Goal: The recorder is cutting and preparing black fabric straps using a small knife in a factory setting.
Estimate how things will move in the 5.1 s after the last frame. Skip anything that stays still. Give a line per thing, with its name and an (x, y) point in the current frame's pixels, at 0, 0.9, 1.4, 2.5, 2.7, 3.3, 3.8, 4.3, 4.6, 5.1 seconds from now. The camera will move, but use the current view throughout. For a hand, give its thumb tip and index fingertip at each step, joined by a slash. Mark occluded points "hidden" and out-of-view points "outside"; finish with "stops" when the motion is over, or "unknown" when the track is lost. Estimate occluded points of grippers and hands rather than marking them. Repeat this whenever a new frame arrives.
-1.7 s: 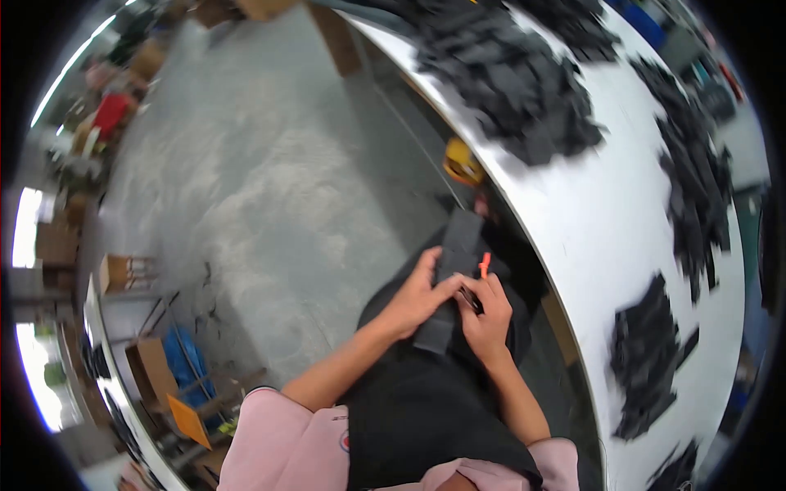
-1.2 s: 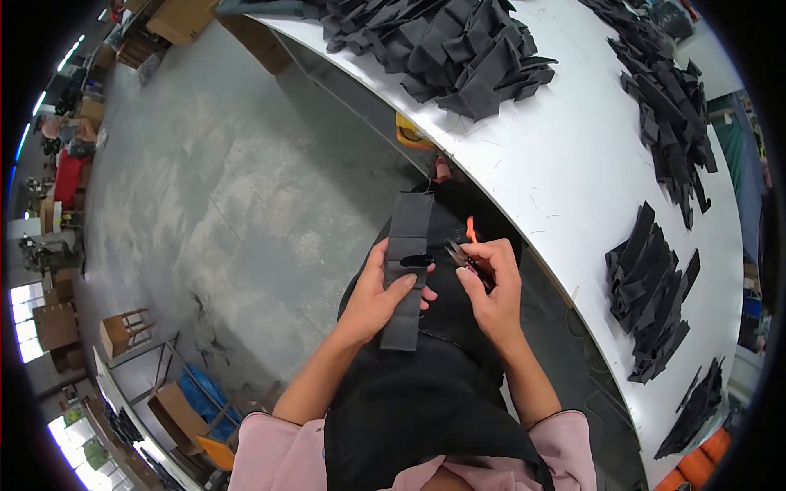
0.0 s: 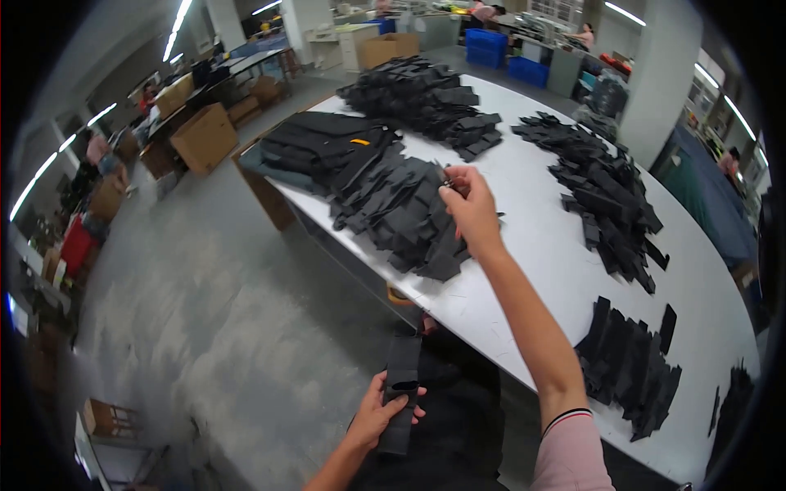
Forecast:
black fabric strap with loops: (400, 390) (386, 387) (381, 382) (375, 370) (357, 381) (351, 405) (362, 407) (359, 400) (360, 396) (372, 401)
thread snips with orange cord: (447, 180) (407, 384) (426, 366) (403, 386) (391, 383) (372, 410) (358, 403) (381, 394) (378, 400) (382, 416)
left hand: (409, 396)/(400, 374) (394, 398)/(383, 375) (382, 383)/(379, 370) (377, 375)/(376, 364) (359, 383)/(360, 375) (347, 405)/(359, 391) (369, 411)/(364, 406) (371, 409)/(364, 409) (368, 416)/(363, 410) (378, 418)/(369, 416)
right hand: (445, 190)/(448, 176) (406, 383)/(391, 365) (430, 372)/(426, 360) (410, 391)/(403, 378) (390, 390)/(384, 378) (372, 402)/(357, 401) (352, 407)/(349, 402) (367, 398)/(370, 397) (381, 404)/(375, 389) (385, 419)/(377, 407)

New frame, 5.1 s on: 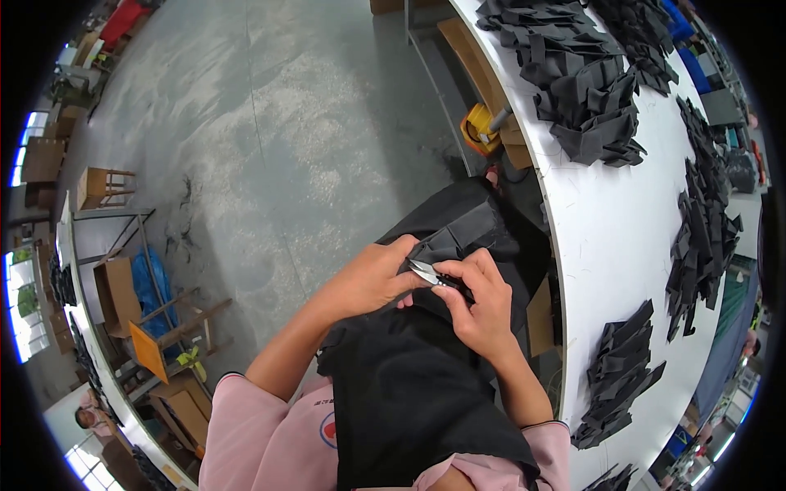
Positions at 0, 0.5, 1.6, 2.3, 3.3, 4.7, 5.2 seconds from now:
black fabric strap with loops: (432, 249) (436, 247) (414, 220) (428, 227) (426, 219) (421, 188) (425, 189)
thread snips with orange cord: (442, 280) (449, 276) (474, 224) (688, 79) (476, 283) (459, 297) (435, 293)
left hand: (430, 276)/(416, 267) (431, 274)/(416, 264) (416, 232)/(424, 226) (433, 235)/(437, 228) (387, 202)/(402, 197) (418, 178)/(429, 186) (422, 183)/(428, 189)
right hand: (441, 285)/(444, 267) (449, 282)/(452, 264) (468, 226)/(476, 211) (673, 63)/(671, 58) (462, 270)/(450, 260) (453, 298)/(463, 283) (437, 298)/(442, 283)

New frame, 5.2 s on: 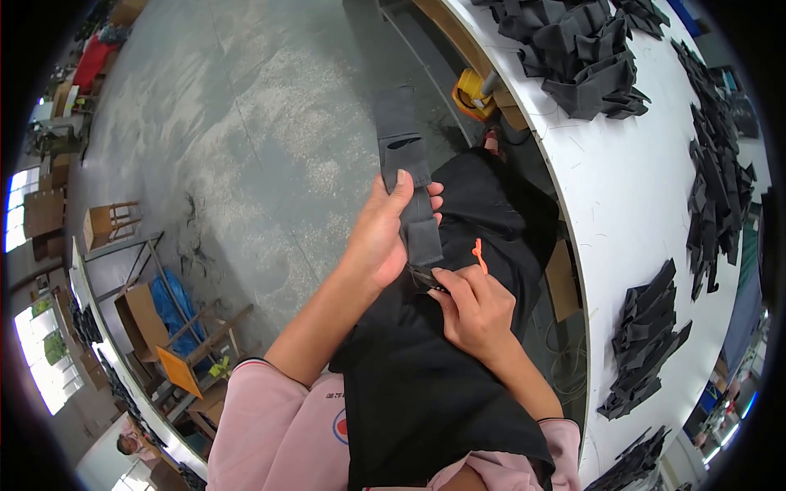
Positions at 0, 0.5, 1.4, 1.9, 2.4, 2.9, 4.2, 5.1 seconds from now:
black fabric strap with loops: (409, 174) (417, 182) (427, 198) (436, 196) (438, 199) (440, 200) (447, 205) (466, 252)
thread snips with orange cord: (436, 285) (432, 291) (426, 320) (472, 269) (475, 277) (466, 270) (449, 273) (540, 215)
left hand: (403, 169)/(414, 172) (413, 179)/(419, 180) (426, 179)/(428, 178) (439, 183)/(434, 174) (441, 187)/(437, 182) (443, 191)/(442, 179) (443, 194)/(446, 189) (457, 266)/(449, 225)
right hand: (439, 289)/(441, 274) (434, 298)/(436, 282) (439, 307)/(427, 303) (470, 275)/(480, 257) (471, 279)/(477, 263) (469, 276)/(473, 259) (451, 278)/(456, 263) (518, 202)/(514, 213)

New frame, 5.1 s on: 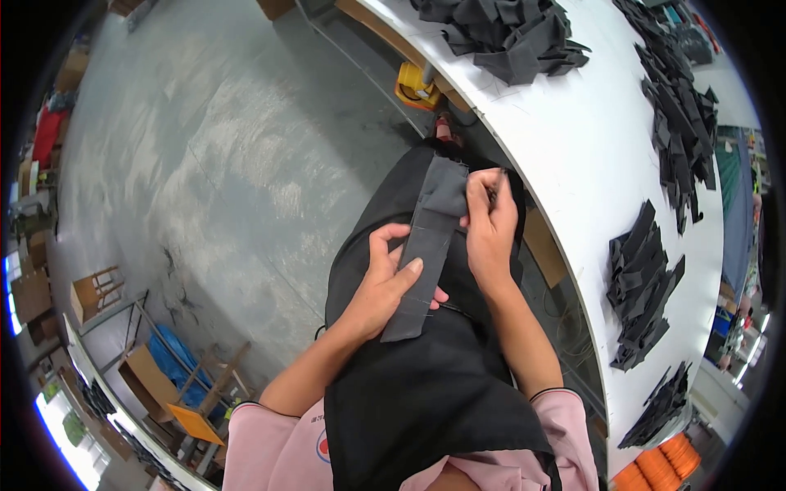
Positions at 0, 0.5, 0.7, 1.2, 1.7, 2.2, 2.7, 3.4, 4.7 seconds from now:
black fabric strap with loops: (429, 245) (411, 255) (410, 249) (419, 249) (423, 252) (421, 253) (424, 236) (426, 221) (415, 243)
thread snips with orange cord: (495, 190) (474, 219) (469, 267) (476, 261) (453, 254) (452, 257) (440, 295) (482, 253) (467, 277)
left hand: (423, 262)/(408, 222) (421, 255)/(417, 241) (415, 247)/(418, 235) (421, 254)/(427, 242) (429, 263)/(431, 249) (425, 257)/(429, 250) (418, 188)/(425, 204) (427, 235)/(423, 238) (413, 220)/(417, 226)
right hand: (469, 183)/(468, 194) (459, 217)/(459, 207) (462, 272)/(474, 246) (469, 266)/(475, 250) (453, 262)/(456, 243) (454, 263)/(457, 247) (431, 281)/(431, 264) (475, 256)/(490, 237) (459, 281)/(471, 263)

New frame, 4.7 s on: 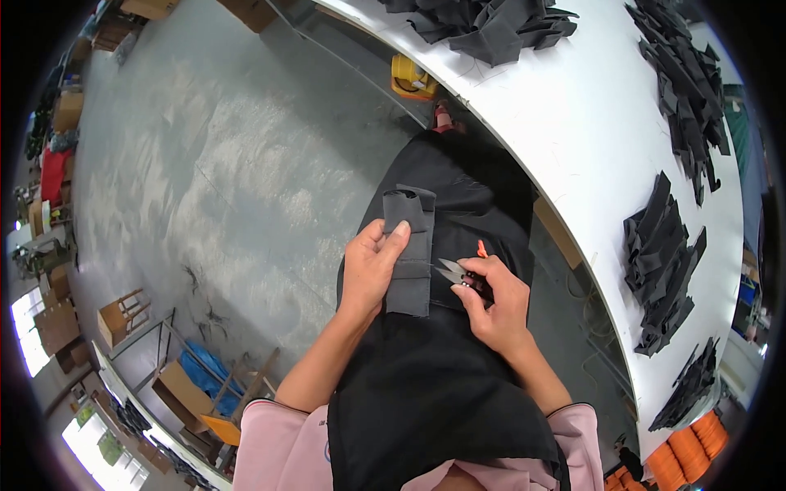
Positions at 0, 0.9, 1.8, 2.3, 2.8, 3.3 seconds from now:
thread snips with orange cord: (465, 279) (447, 283) (445, 270) (462, 271) (447, 272) (474, 282)
left hand: (403, 224)/(410, 229) (408, 227)/(402, 250) (407, 230)/(402, 252) (403, 225)/(402, 241) (413, 227)/(421, 242) (410, 207)/(400, 237)
right hand: (458, 283)/(468, 263) (447, 288)/(452, 275) (442, 278)/(449, 268) (458, 276)/(467, 264) (434, 272)/(443, 257) (453, 271)/(445, 263)

